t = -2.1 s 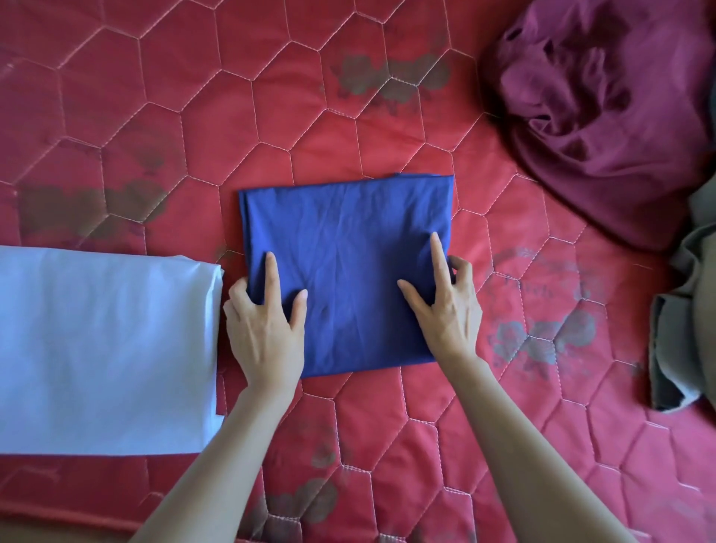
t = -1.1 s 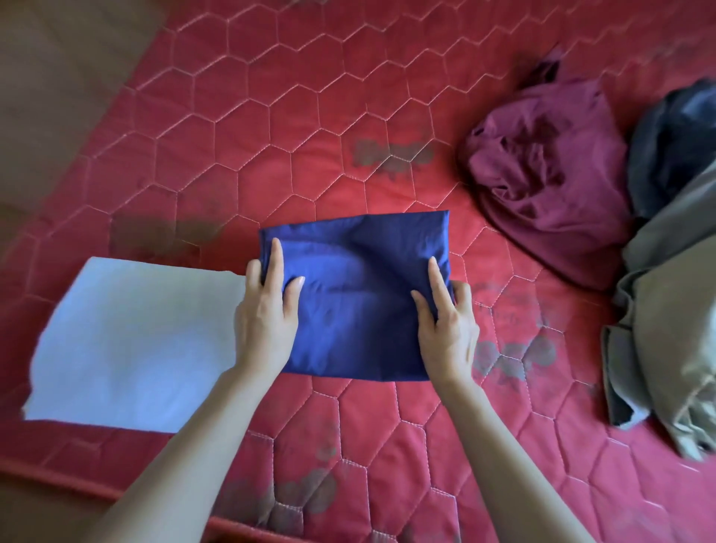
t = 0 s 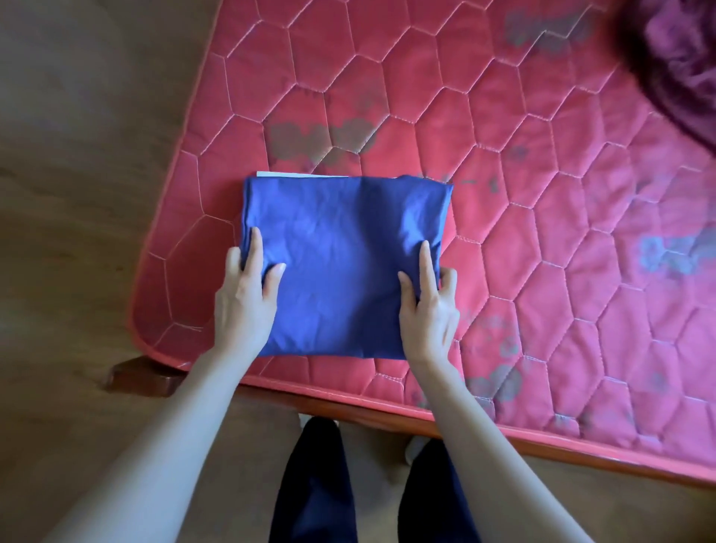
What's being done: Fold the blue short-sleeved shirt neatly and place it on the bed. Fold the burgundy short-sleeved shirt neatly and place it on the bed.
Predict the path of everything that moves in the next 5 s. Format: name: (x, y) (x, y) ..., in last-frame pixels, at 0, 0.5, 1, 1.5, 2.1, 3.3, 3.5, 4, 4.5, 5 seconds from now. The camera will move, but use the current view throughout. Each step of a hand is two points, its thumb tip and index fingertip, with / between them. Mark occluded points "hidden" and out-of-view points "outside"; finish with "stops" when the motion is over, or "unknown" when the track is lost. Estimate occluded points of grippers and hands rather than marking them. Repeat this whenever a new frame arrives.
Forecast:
folded blue shirt: (341, 266) (344, 259) (349, 251) stops
burgundy short-sleeved shirt: (677, 62) (677, 62) (677, 62) (677, 62) (677, 62) (677, 62) (677, 62) (677, 62) (677, 62) (705, 82)
left hand: (279, 268)/(255, 232) (277, 258)/(260, 219) (308, 247)/(302, 207) (298, 231)/(278, 195) (326, 251)/(314, 209) (649, 176)/(641, 153) outside outside (678, 125)/(694, 84) (670, 151)/(675, 151)
right hand: (401, 277)/(422, 247) (405, 265)/(432, 234) (396, 243)/(411, 208) (391, 228)/(408, 192) (384, 240)/(413, 204) outside outside outside (714, 146)/outside outside

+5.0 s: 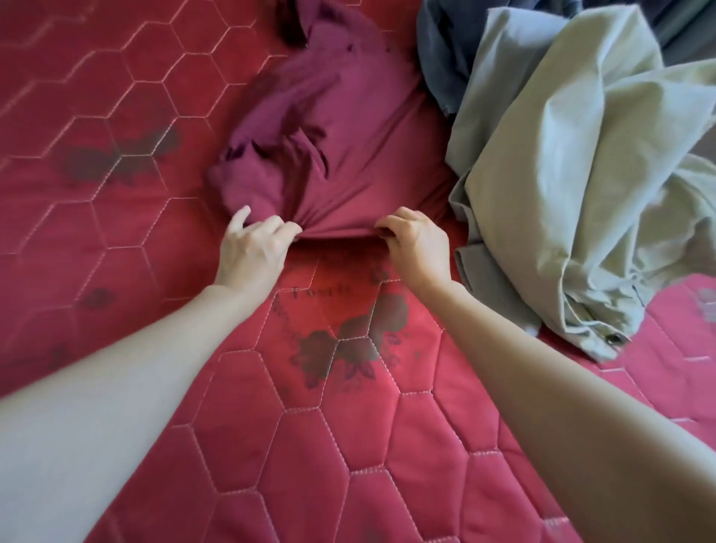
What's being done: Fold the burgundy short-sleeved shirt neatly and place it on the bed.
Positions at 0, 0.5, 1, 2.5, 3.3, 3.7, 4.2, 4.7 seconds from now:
burgundy short-sleeved shirt: (330, 146) (312, 162) hidden hidden hidden hidden hidden hidden
left hand: (276, 235)/(287, 232) (179, 254)/(182, 254) unknown
right hand: (386, 233)/(375, 224) (411, 238)/(394, 219) unknown

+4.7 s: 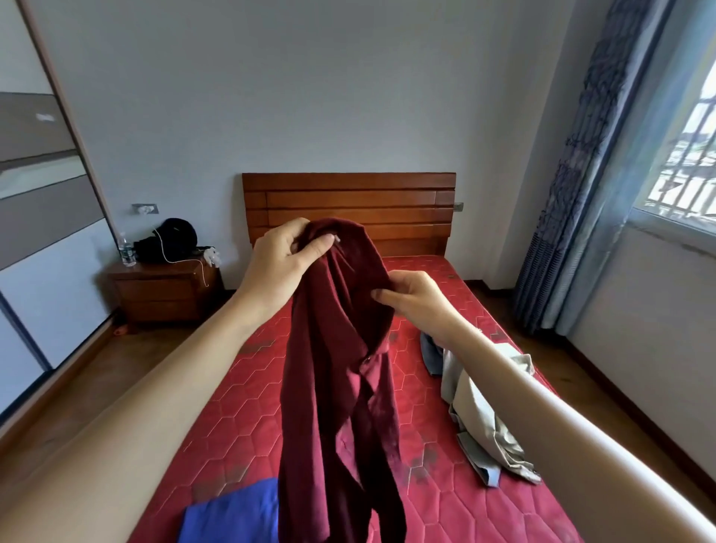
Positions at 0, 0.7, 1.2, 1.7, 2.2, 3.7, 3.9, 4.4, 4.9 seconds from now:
burgundy short-sleeved shirt: (339, 386) (359, 372) (339, 384) (324, 389) (344, 373) (335, 382) (317, 384) (300, 394) (364, 395)
left hand: (332, 236)/(333, 243) (281, 247)/(294, 243) (329, 264)/(332, 251) (262, 248)/(278, 239) (295, 211)/(306, 245) (317, 225)/(327, 240) (311, 231)/(325, 228) (321, 256)/(314, 240) (354, 339)/(354, 340)
right hand: (376, 295)/(369, 291) (382, 249)/(380, 252) (390, 251)/(406, 272) (406, 256)/(397, 251) (399, 220)/(383, 245) (328, 260)/(309, 233) (337, 244)/(335, 211) (324, 250)/(328, 245) (376, 243)/(379, 234)

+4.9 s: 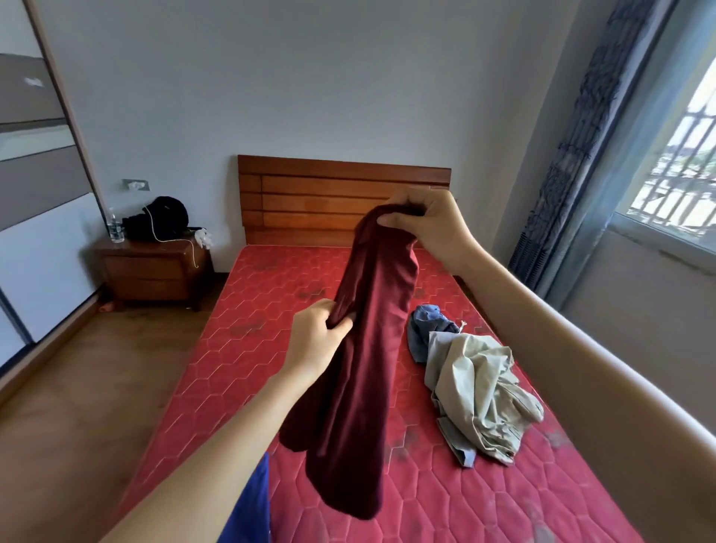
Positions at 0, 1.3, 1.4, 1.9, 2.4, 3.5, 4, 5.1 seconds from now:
burgundy short-sleeved shirt: (360, 364) (378, 371) (377, 371) (386, 353) (421, 388) (338, 440) (339, 440) (331, 411)
left hand: (352, 314)/(352, 315) (320, 333)/(311, 327) (319, 333)/(308, 316) (314, 349)/(311, 345) (334, 381)/(339, 380) (295, 406)/(295, 408) (296, 409)/(298, 406) (283, 391)/(280, 392)
right hand: (379, 223)/(382, 214) (455, 237)/(460, 229) (451, 237)/(456, 229) (447, 243)/(451, 235) (480, 264)/(475, 256) (345, 363)/(343, 360) (339, 366)/(339, 366) (332, 350)/(337, 348)

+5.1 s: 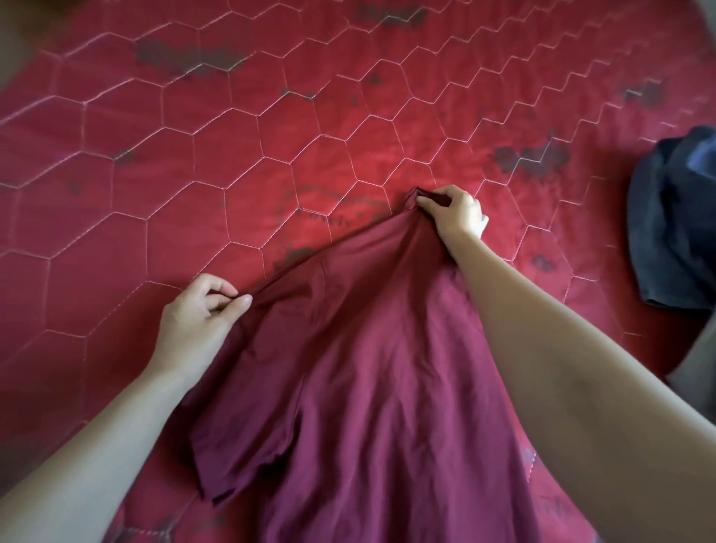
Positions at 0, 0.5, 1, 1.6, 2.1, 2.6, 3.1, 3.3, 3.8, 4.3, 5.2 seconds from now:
burgundy short-sleeved shirt: (380, 381) (379, 397) (364, 413) (363, 462) (370, 463) (365, 453) (365, 462) (361, 464) (347, 438) (368, 416) (365, 461)
left hand: (250, 297)/(239, 297) (233, 288)/(229, 298) (221, 325)/(203, 323) (156, 436)/(206, 412) (218, 379)/(212, 385) (206, 403)/(201, 392) (211, 393)/(203, 388) (199, 389)/(196, 384) (128, 373)/(105, 364) (243, 369)/(238, 321) (276, 473)/(280, 445)
right hand: (418, 193)/(431, 191) (356, 263)/(364, 228) (355, 264)/(362, 228) (279, 413)/(255, 408) (342, 455)/(309, 442) (223, 381)/(253, 332) (340, 391)/(330, 359) (273, 374)/(239, 342) (157, 331)/(159, 315) (289, 347)/(283, 312) (351, 410)/(365, 408)

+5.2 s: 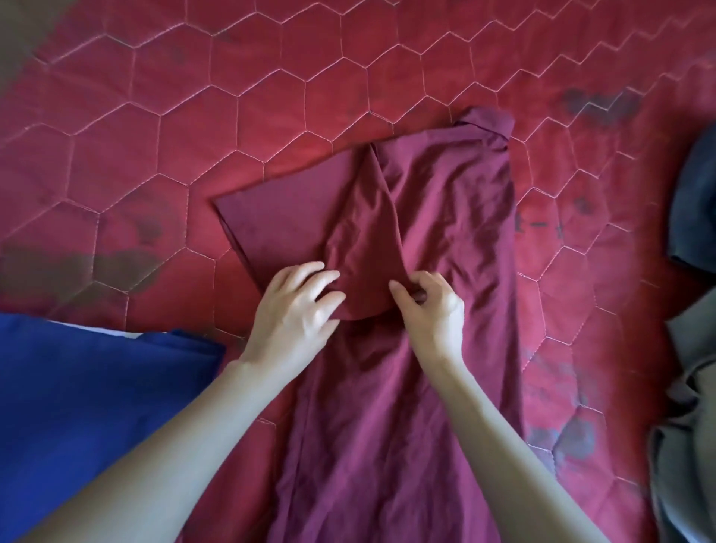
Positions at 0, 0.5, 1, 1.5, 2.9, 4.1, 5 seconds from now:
burgundy short-sleeved shirt: (397, 325) (404, 303) (401, 315) (398, 314) (399, 316) (404, 297) (404, 297)
left hand: (329, 316)/(336, 295) (255, 281)/(249, 297) (246, 241)/(256, 213) (205, 187)/(210, 189) (267, 237)/(252, 246) (294, 251)/(290, 214) (365, 187)/(358, 154)
right hand: (394, 282)/(404, 285) (251, 197)/(255, 194) (268, 306)/(286, 270) (279, 303)/(288, 307) (277, 310)/(286, 305) (322, 273)/(340, 241) (397, 263)/(406, 231)

